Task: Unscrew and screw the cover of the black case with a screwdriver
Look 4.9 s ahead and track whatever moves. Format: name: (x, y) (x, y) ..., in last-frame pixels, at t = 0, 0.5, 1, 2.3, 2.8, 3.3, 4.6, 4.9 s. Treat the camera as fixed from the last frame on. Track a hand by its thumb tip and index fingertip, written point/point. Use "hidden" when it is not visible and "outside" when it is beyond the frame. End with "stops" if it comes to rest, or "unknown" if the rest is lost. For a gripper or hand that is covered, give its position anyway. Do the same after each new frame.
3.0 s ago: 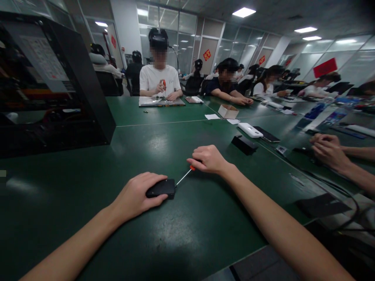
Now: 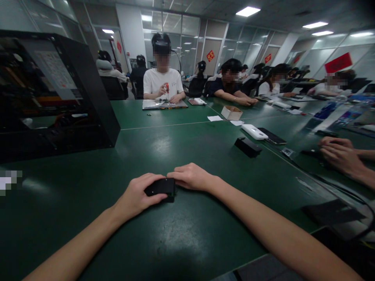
orange and black screwdriver: hidden (163, 170) (168, 175) (172, 170) stops
black case with green circuit board: (163, 194) (160, 193) (160, 190) (157, 190) (147, 192) (194, 174) (286, 171) (286, 171)
flat black case cover: (161, 187) (158, 185) (157, 182) (141, 168) (136, 163) (142, 166) (223, 159) (282, 161)
left hand: (165, 194)/(166, 180) (164, 195)/(164, 177) (161, 192)/(159, 174) (145, 161)/(148, 170) (137, 157)/(139, 162) (144, 163)/(142, 160) (163, 180)/(164, 174) (165, 181)/(168, 179)
right hand: (173, 181)/(166, 178) (174, 178)/(167, 176) (173, 176)/(170, 175) (173, 172)/(170, 170) (145, 206)/(140, 185) (197, 183)/(191, 164) (228, 168)/(220, 157) (283, 163)/(283, 157)

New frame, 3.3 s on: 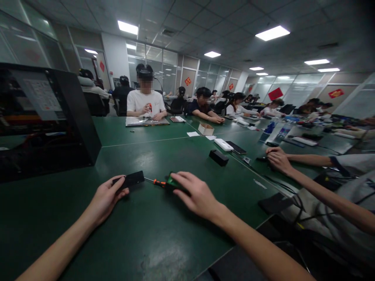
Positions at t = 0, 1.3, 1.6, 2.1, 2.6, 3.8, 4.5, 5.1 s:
orange and black screwdriver: (158, 183) (158, 183) (158, 183) (158, 183) (158, 183) (158, 183) (158, 181) (152, 162)
black case with green circuit board: (175, 183) (237, 175) stops
flat black case cover: (130, 180) (193, 167) (241, 167) (239, 169) (239, 170) (244, 173) stops
black case with green circuit board: (219, 158) (219, 158) (219, 158) (219, 158) (219, 158) (140, 204) (149, 203) (149, 199)
flat black case cover: (220, 155) (220, 155) (220, 155) (220, 155) (220, 155) (140, 199) (149, 198) (148, 195)
left hand: (129, 179)/(127, 177) (147, 193)/(149, 188) (150, 194)/(153, 192) (149, 193)/(152, 193) (146, 192)/(149, 192) (137, 185)/(141, 181) (154, 202)/(156, 192) (154, 200)/(154, 186)
right hand: (178, 192)/(173, 176) (203, 177)/(197, 168) (244, 170)/(244, 165) (242, 170)/(242, 166) (239, 176)/(241, 169) (144, 210)/(139, 200) (163, 181)/(163, 180) (140, 158)/(141, 161)

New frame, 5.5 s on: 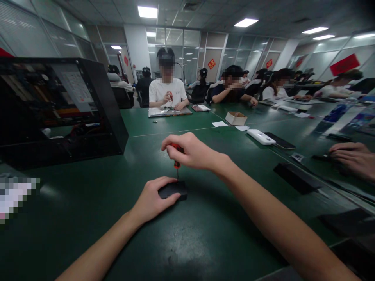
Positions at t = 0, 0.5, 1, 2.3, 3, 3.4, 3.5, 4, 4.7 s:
orange and black screwdriver: (177, 160) (179, 164) (180, 165) (175, 177) (205, 175) (215, 174) (215, 178) (207, 178) (190, 183)
left hand: (180, 194)/(179, 182) (177, 195)/(179, 183) (177, 196)/(178, 184) (177, 196)/(175, 189) (179, 199)/(179, 189) (179, 199)/(178, 185) (180, 199)/(178, 185) (180, 199)/(178, 185) (179, 198)/(178, 181)
right hand: (170, 151)/(165, 154) (177, 168)/(168, 165) (177, 166)/(171, 165) (173, 179)/(172, 184) (182, 183)/(192, 182) (214, 166)/(226, 175) (214, 167)/(226, 175) (204, 170)/(212, 179) (190, 188)/(192, 184)

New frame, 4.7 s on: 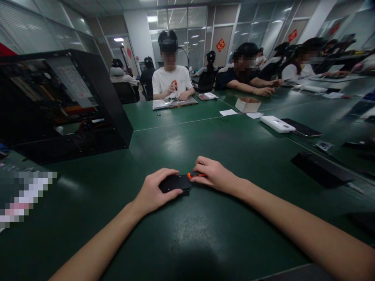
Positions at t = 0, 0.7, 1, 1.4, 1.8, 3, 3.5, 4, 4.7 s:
orange and black screwdriver: (192, 176) (189, 171) (189, 172) (185, 171) (184, 173) (176, 185) stops
black case with green circuit board: (176, 189) (176, 188) (176, 188) (176, 189) (178, 189) (169, 190) (263, 128) (278, 143) (278, 143)
flat black case cover: (175, 183) (174, 182) (174, 182) (174, 183) (176, 183) (154, 169) (156, 169) (179, 170) (175, 171)
left hand: (181, 190)/(179, 174) (182, 191)/(182, 178) (181, 191)/(181, 177) (182, 190)/(182, 178) (182, 191)/(183, 178) (152, 157)/(164, 164) (158, 159)/(164, 161) (185, 174)/(183, 161) (178, 171)/(179, 163)
right hand: (192, 180)/(195, 176) (192, 177)/(188, 172) (193, 178)/(186, 173) (192, 173)/(185, 171) (191, 175)/(183, 172) (171, 206)/(167, 182) (258, 135)/(266, 127) (221, 150)/(219, 138) (190, 179)/(179, 171)

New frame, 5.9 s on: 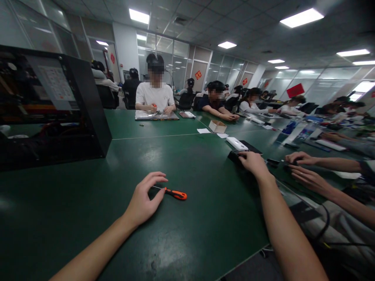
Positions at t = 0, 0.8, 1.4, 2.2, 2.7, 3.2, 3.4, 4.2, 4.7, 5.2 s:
orange and black screwdriver: (171, 192) (171, 192) (171, 192) (171, 192) (161, 185) (145, 168) (148, 168) (171, 169) (190, 166) (191, 171)
black case with green circuit board: hidden hidden hidden hidden (258, 176) (172, 200) (148, 206) (158, 199) (161, 200) (163, 201)
flat black case cover: hidden hidden hidden hidden (259, 172) (171, 194) (147, 200) (157, 193) (160, 193) (162, 194)
left hand: (164, 188)/(168, 184) (164, 189)/(170, 187) (165, 190)/(170, 188) (163, 196)/(170, 186) (160, 189)/(164, 186) (149, 172)/(149, 170) (148, 173)/(149, 171) (159, 196)/(162, 178) (163, 199)/(166, 189) (166, 200)/(170, 190)
right hand: (240, 157)/(239, 154) (240, 143)/(238, 140) (230, 149)/(235, 152) (232, 151)/(232, 155) (253, 171)/(258, 165) (172, 204)/(162, 184) (145, 212)/(140, 194) (173, 164)/(173, 161) (185, 162)/(191, 147) (180, 171)/(183, 153)

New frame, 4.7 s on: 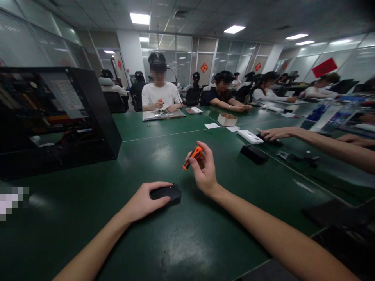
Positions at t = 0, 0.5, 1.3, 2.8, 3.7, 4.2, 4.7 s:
orange and black screwdriver: (187, 165) (183, 169) (178, 170) (174, 181) (193, 163) (188, 166) (189, 167)
right hand: (189, 159)/(195, 143) (185, 169)/(187, 150) (176, 176)/(179, 151) (177, 187)/(178, 164) (194, 157)/(200, 145) (185, 161)/(190, 152) (185, 160)/(191, 152)

